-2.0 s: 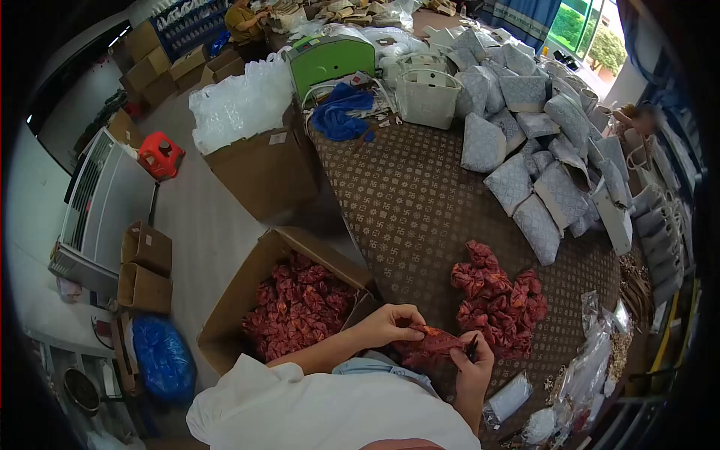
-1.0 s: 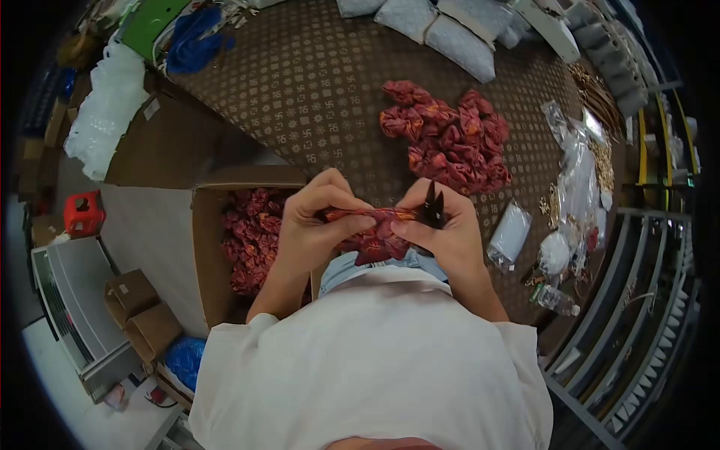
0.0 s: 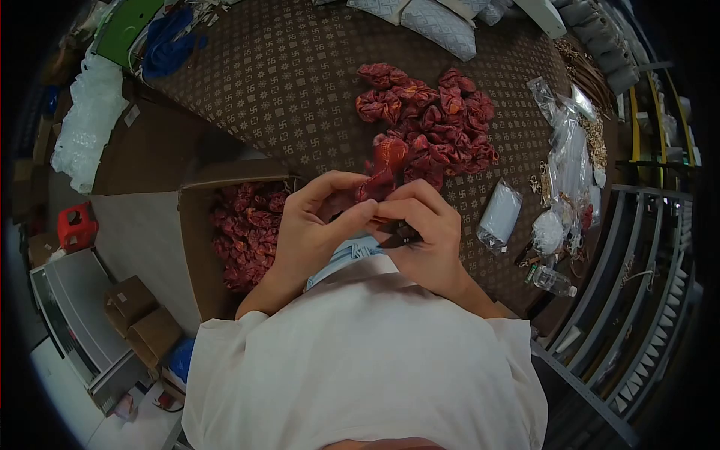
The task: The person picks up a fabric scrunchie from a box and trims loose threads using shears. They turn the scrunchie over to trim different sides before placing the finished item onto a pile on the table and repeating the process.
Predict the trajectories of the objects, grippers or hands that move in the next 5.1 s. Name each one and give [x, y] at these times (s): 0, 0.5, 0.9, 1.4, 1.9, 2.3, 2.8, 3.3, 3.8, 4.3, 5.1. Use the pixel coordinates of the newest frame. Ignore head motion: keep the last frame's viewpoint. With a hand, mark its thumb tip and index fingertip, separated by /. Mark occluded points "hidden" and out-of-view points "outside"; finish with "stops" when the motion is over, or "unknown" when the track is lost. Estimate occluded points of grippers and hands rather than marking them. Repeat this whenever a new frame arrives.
black thread snips: [403, 233] [423, 209] [397, 218] [383, 221] [424, 213] [411, 199] [420, 194] [422, 198] [429, 221] [393, 216] [387, 216]
red patterned fabric scrunchie: [379, 174] [365, 242] [362, 242] [356, 248] [357, 236] [353, 228] [357, 226] [362, 236] [377, 218] [350, 174] [347, 177]
left hand: [369, 209]/[369, 183] [355, 219]/[369, 209] [352, 216]/[363, 207] [349, 221]/[359, 213] [344, 215]/[356, 209] [334, 204]/[349, 197] [359, 208]/[358, 194] [367, 212]/[372, 209] [368, 228]/[370, 213] [356, 212]/[358, 203] [361, 215]/[354, 213]
right hand: [378, 225]/[379, 210] [385, 215]/[388, 196] [392, 237]/[391, 191] [387, 235]/[380, 197] [393, 219]/[387, 183] [395, 206]/[390, 183] [394, 205]/[393, 193] [397, 219]/[398, 217] [394, 234]/[400, 215] [395, 241]/[398, 197] [395, 231]/[394, 197]

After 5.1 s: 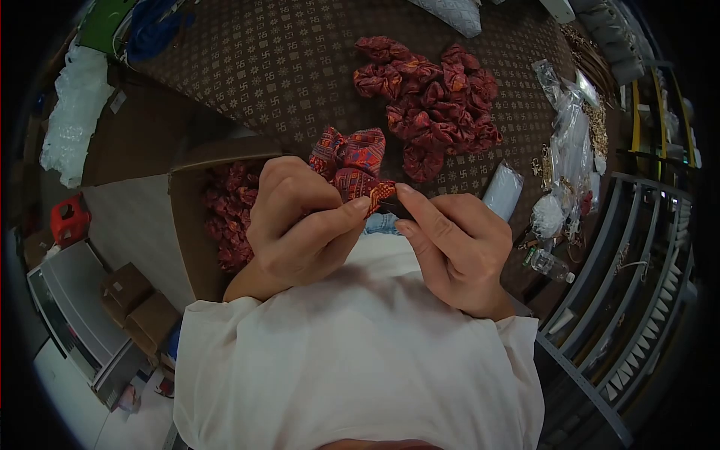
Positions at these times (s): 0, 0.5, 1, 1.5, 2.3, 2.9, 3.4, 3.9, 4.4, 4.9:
black thread snips: [396, 208] [446, 218] [393, 208] [439, 188] [416, 162] [440, 163] [445, 171] [435, 184] [447, 179] [446, 199]
red patterned fabric scrunchie: [351, 164] [355, 169] [368, 180] [367, 185] hidden hidden hidden hidden hidden hidden
red patterned fabric scrunchie: [423, 162] [423, 162] [423, 162] [423, 162] [415, 154] [415, 180] [385, 197] [385, 194] [381, 195] [374, 188]
left hand: [366, 206]/[360, 207] [363, 207]/[361, 208] [367, 208]/[353, 214] [366, 209]/[349, 212] [265, 213]/[252, 188] [375, 201]/[375, 157] [389, 209]/[385, 167] [398, 202]/[393, 127] [367, 185]/[362, 165] [369, 186]/[359, 164]
right hand: [404, 224]/[405, 189] [414, 222]/[432, 170] [392, 227]/[404, 187] [407, 206]/[423, 164] [411, 166]/[420, 161] [438, 182]/[430, 170] [411, 193]/[416, 166] [401, 202]/[403, 176] [411, 192]/[413, 170] [406, 201]/[412, 178]

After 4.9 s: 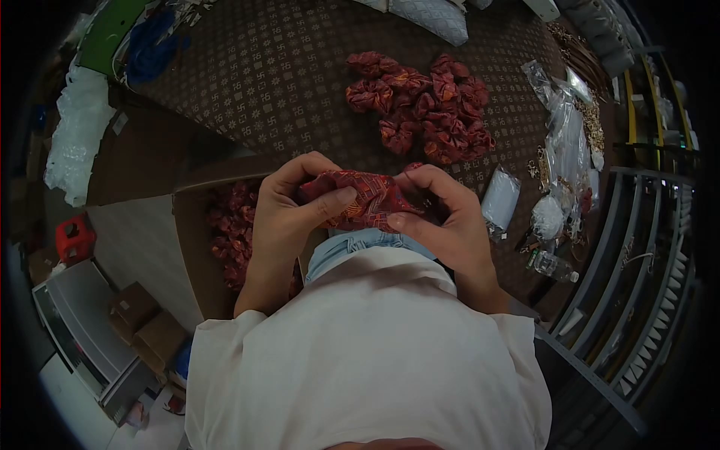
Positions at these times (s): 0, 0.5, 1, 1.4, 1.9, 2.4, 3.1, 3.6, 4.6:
black thread snips: [432, 206] [433, 198] [453, 189] [445, 204] [395, 216] [391, 219] [451, 176] [428, 209] [397, 216]
red patterned fabric scrunchie: [362, 200] [380, 230] [386, 232] [363, 222] [353, 248] [350, 251] [364, 249] [371, 240] [354, 241]
left hand: [356, 199]/[346, 178] [367, 221]/[372, 195] [359, 229]/[364, 208] [357, 223]/[362, 201] [364, 232]/[370, 212] [362, 236]/[370, 214] [356, 236]/[368, 216] [361, 216]/[364, 185] [367, 228]/[368, 212]
right hand: [393, 211]/[399, 189] [406, 217]/[404, 209] [427, 206]/[421, 197] [426, 214]/[436, 169] [395, 233]/[396, 194] [392, 235]/[396, 199] [446, 188]/[438, 154] [400, 233]/[399, 210] [399, 233]/[405, 192]

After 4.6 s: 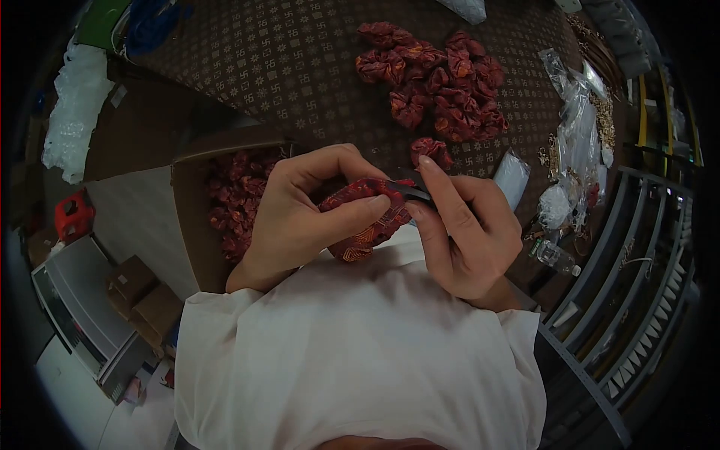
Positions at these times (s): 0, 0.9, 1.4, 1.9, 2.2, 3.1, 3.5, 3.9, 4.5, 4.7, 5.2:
black thread snips: [414, 192] [414, 184] [414, 182] [481, 162] [450, 192] [458, 159] [463, 209] [409, 200] stops
red patterned fabric scrunchie: [364, 217] [362, 211] [364, 209] [380, 205] [369, 216] [369, 221] [368, 216] [361, 219] stops
left hand: [379, 203]/[382, 185] [377, 198]/[380, 180] [377, 200]/[382, 180] [377, 201]/[381, 183] [387, 204]/[398, 182] [383, 206]/[382, 200] [380, 201]/[381, 193] [384, 209]/[382, 202] stops
right hand: [414, 211]/[426, 166] [415, 202]/[427, 156] [412, 197]/[424, 152] [466, 173]/[468, 125] [409, 200]/[419, 165] [431, 174]/[424, 175] [437, 210]/[447, 155] [409, 216]/[408, 177] unknown

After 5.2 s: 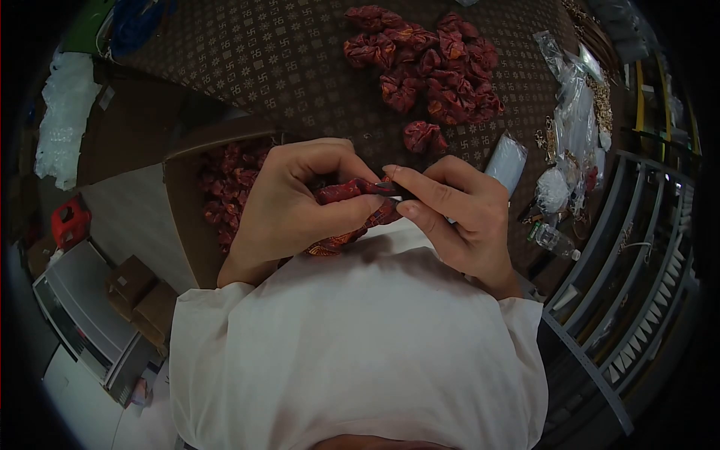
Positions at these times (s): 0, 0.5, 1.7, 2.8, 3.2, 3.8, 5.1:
black thread snips: [399, 192] [472, 171] [405, 181] [442, 163] [406, 187] [398, 191] [459, 190]
red patterned fabric scrunchie: [352, 214] [358, 209] [350, 202] [364, 205] [354, 209] [354, 213] [374, 185]
left hand: [373, 202]/[370, 196] [372, 202]/[371, 192] [368, 189]/[370, 174] [378, 190]/[370, 183] [373, 190]/[369, 183] [375, 197]/[373, 191] [367, 183]/[375, 151]
right hand: [401, 208]/[396, 169] [434, 177]/[426, 141] [402, 198]/[408, 151] [420, 179]/[427, 132] [406, 202]/[405, 155] [410, 200]/[403, 164] [416, 198]/[416, 183]

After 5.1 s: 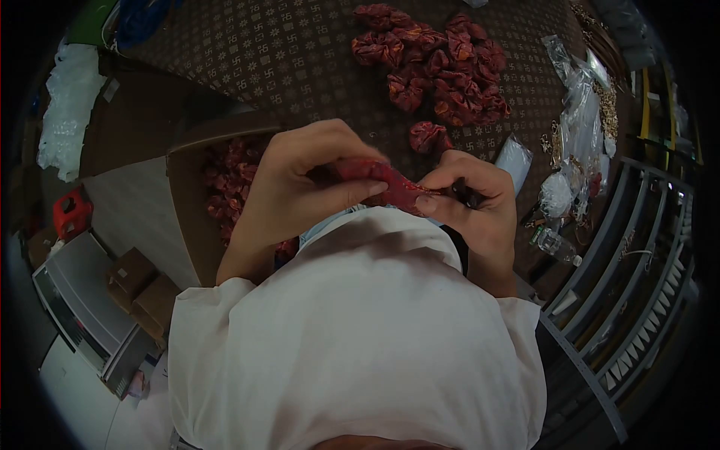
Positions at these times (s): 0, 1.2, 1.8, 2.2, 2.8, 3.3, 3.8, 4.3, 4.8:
black thread snips: [466, 193] hidden [442, 137] [457, 136] [462, 145] [468, 128] [499, 133] [457, 161] [446, 173]
red patterned fabric scrunchie: [430, 138] [423, 137] [372, 124] [375, 138] [376, 161] [399, 141] [371, 152] [366, 194] [358, 208]
left hand: [373, 184]/[383, 152] [294, 174]/[281, 141] [380, 148]/[366, 99] [355, 148]/[336, 121] [342, 158]/[332, 133] [339, 165]/[349, 95] [352, 150]/[360, 130] [362, 175]/[369, 161] [378, 194]/[362, 169]
right hand: [422, 201]/[423, 185] [427, 130]/[451, 120] [401, 162]/[404, 126] [426, 152]/[427, 136] [426, 158]/[419, 137] [443, 137]/[435, 121] [460, 125]/[458, 104] [405, 178]/[406, 156] [399, 190]/[399, 176]

